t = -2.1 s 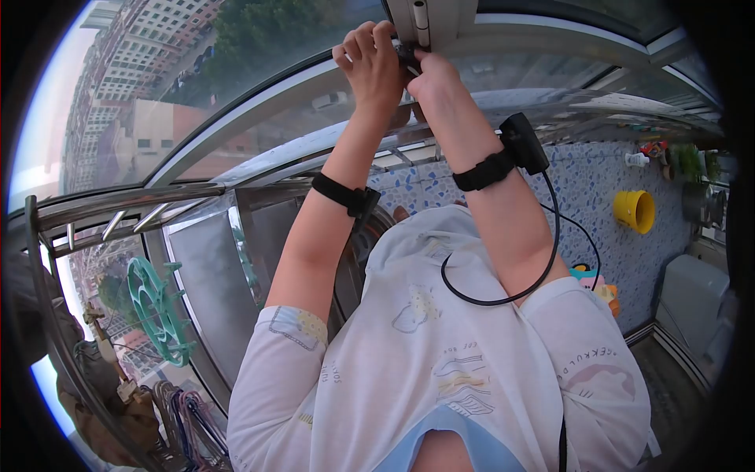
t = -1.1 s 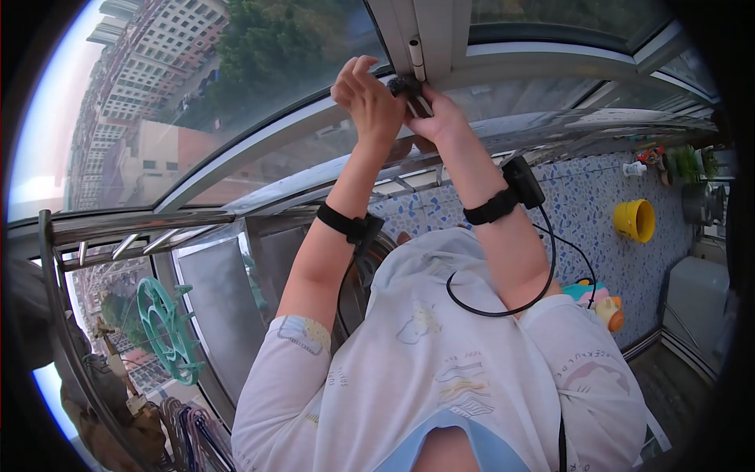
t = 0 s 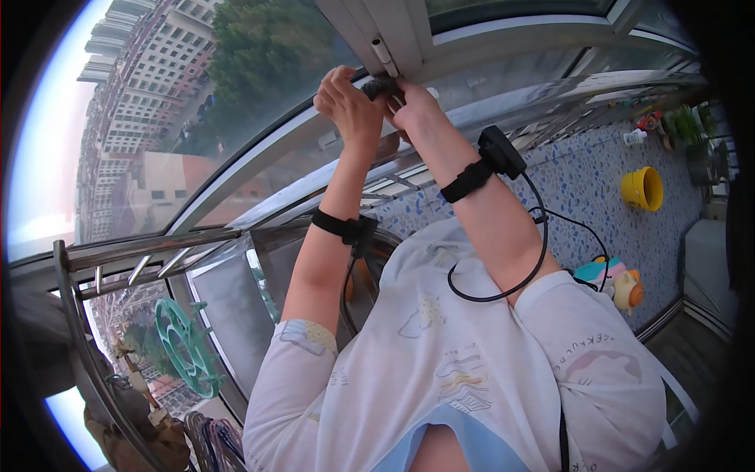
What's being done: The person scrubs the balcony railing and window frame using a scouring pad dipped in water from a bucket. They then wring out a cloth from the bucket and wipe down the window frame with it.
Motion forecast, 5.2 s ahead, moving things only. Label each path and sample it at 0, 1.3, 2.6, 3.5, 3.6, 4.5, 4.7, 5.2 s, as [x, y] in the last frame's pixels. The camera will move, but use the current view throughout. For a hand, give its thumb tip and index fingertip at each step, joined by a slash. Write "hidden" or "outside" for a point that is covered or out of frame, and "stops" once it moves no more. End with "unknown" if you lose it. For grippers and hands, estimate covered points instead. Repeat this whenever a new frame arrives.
steel wool scouring pad: [379, 88] [301, 177] [534, 181] [618, 219] [623, 218] [664, 245] [666, 257] [671, 244]
left hand: [381, 91]/[350, 68] [309, 181]/[291, 176] [378, 202]/[363, 182] [481, 228]/[479, 207] [490, 235]/[488, 215] [566, 218]/[572, 196] [601, 197]/[615, 174] [639, 142]/[650, 119]
right hand: [398, 72]/[397, 74] [287, 154]/[297, 158] [546, 177]/[552, 159] [633, 221]/[633, 208] [636, 218]/[636, 207] [676, 249]/[677, 238] [677, 262]/[678, 253] [681, 248]/[680, 243]

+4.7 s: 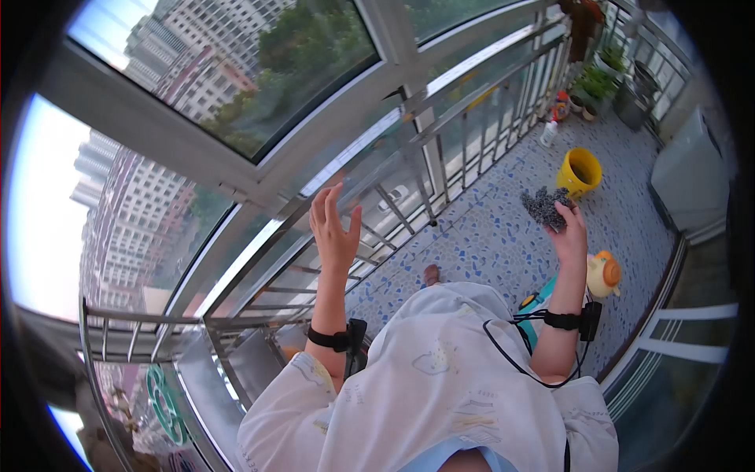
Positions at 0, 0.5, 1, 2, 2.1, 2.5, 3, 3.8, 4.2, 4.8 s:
steel wool scouring pad: [546, 208] [561, 190] [536, 145] [570, 107] [573, 103] [600, 105] [617, 90] [644, 120] [630, 133] [592, 164]
left hand: [357, 205]/[340, 182] [415, 136]/[407, 111] [423, 116]/[416, 96] [486, 82]/[480, 62] [495, 79]/[489, 58] [531, 70]/[530, 51] [553, 48]/[553, 33] [588, 59]/[590, 47] [601, 111]/[604, 103] [566, 146]/[574, 149]
right hand: [560, 201]/[563, 193] [574, 185]/[575, 183] [547, 142]/[552, 141] [578, 100]/[576, 99] [582, 97]/[580, 96] [610, 101]/[609, 101] [625, 90]/[626, 93] [652, 125]/[652, 128] [632, 132]/[632, 138] [587, 167]/[591, 166]

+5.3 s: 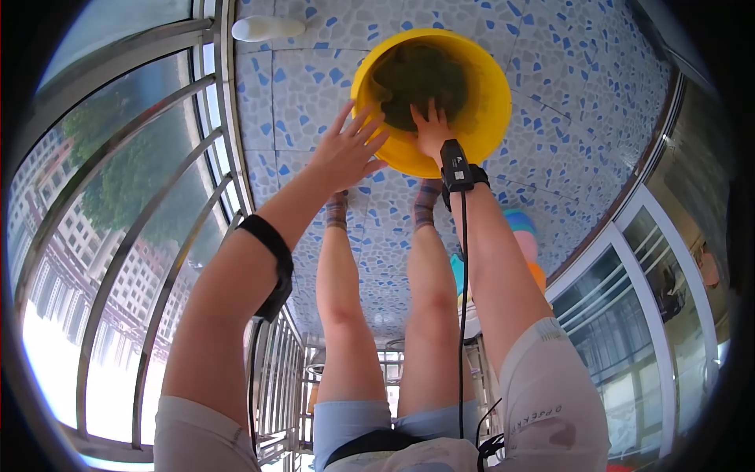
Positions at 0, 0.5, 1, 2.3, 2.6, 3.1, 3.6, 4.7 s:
green cloth: [418, 80] [414, 88] [409, 85] [499, 280] [471, 273] [483, 242] [482, 221] [452, 247]
left hand: [382, 161]/[388, 126] [388, 154]/[382, 130] [388, 154]/[381, 134] [464, 220]/[456, 129] [467, 195]/[460, 152] [488, 234]/[503, 199] [487, 217]/[516, 193] [457, 221]/[460, 217]
right hand: [412, 131]/[411, 103] [421, 91]/[428, 79] [408, 106]/[420, 84] [523, 363]/[506, 326] [499, 369]/[488, 362] [463, 257]/[521, 167] [442, 242]/[453, 170] [470, 211]/[477, 194]

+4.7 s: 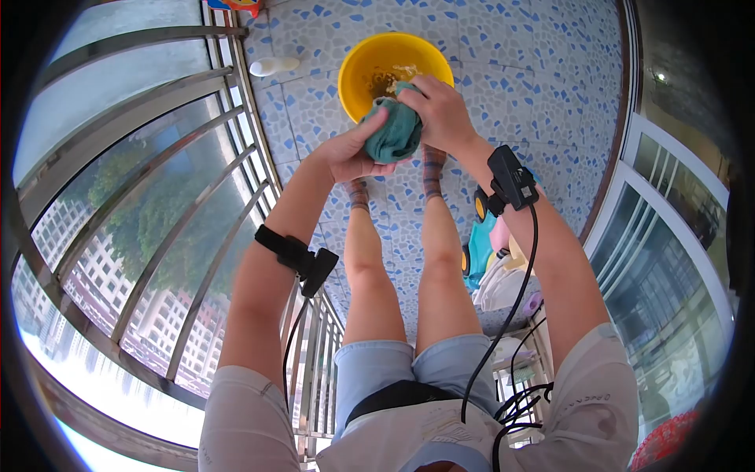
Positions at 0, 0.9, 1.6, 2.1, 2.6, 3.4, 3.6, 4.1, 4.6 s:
green cloth: [394, 127] [408, 118] [412, 112] [399, 96] [421, 106] [417, 119] stops
left hand: [381, 103]/[405, 120] [379, 93]/[393, 74] [404, 100]/[405, 76] [389, 90]/[388, 68] [376, 102]/[387, 76] [428, 162]/[409, 114] [410, 141]/[398, 90] [393, 111]/[407, 81] [396, 119]/[403, 82]
right hand: [407, 113]/[399, 95] [397, 116]/[397, 110] [414, 128]/[391, 105] [383, 114]/[386, 101] [418, 109]/[421, 89] [430, 104]/[430, 88] [424, 109]/[429, 93] [409, 135]/[415, 136] [408, 132]/[413, 139]

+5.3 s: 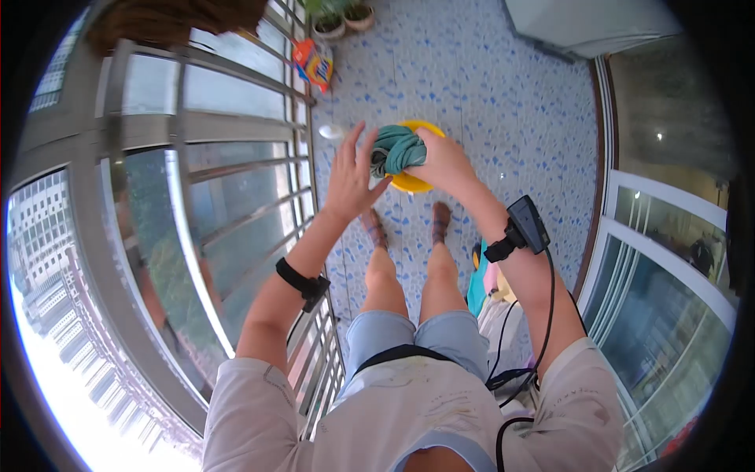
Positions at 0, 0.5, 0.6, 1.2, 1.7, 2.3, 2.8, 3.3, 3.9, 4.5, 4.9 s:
green cloth: [396, 150] [275, 91] [250, 83] [290, 247] [235, 165] [216, 208] [199, 255] [208, 454] outside outside outside
left hand: [391, 177]/[376, 126] [504, 356]/[575, 394] [510, 377]/[584, 412] [399, 405]/[529, 312] [445, 411]/[616, 456] [335, 467]/[450, 395] [148, 350]/[51, 290] [238, 437]/[179, 441] outside outside outside
right hand: [405, 165]/[418, 141] [281, 111]/[314, 67] [259, 105]/[299, 60] [277, 185]/[242, 156] [261, 124]/[220, 95] [241, 213]/[185, 177] [235, 231]/[134, 190] [218, 458]/outside outside outside outside

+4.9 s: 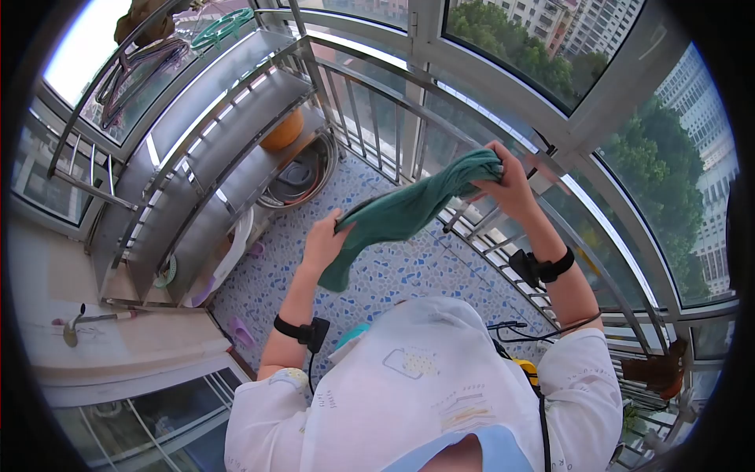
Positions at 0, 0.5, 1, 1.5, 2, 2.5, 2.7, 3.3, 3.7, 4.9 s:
green cloth: [407, 210] [394, 160] [426, 87] [432, 58] [425, 63] [424, 63] [425, 58] [423, 63] [416, 49] [414, 34]
left hand: [353, 220]/[341, 218] [339, 175]/[355, 200] [364, 100]/[358, 96] [414, 52]/[406, 44] [439, 70]/[430, 63] [439, 65]/[443, 64] [431, 61]/[421, 48] [433, 60]/[432, 61] [409, 41]/[410, 38] [414, 23]/[412, 17]
right hand: [471, 173]/[477, 156] [429, 135]/[431, 111] [475, 65]/[482, 53] [467, 54]/[472, 43] [442, 35]/[452, 30] [444, 36]/[454, 30] [445, 38]/[455, 32] [441, 43]/[450, 38] [437, 42]/[446, 36] [439, 52]/[448, 43]

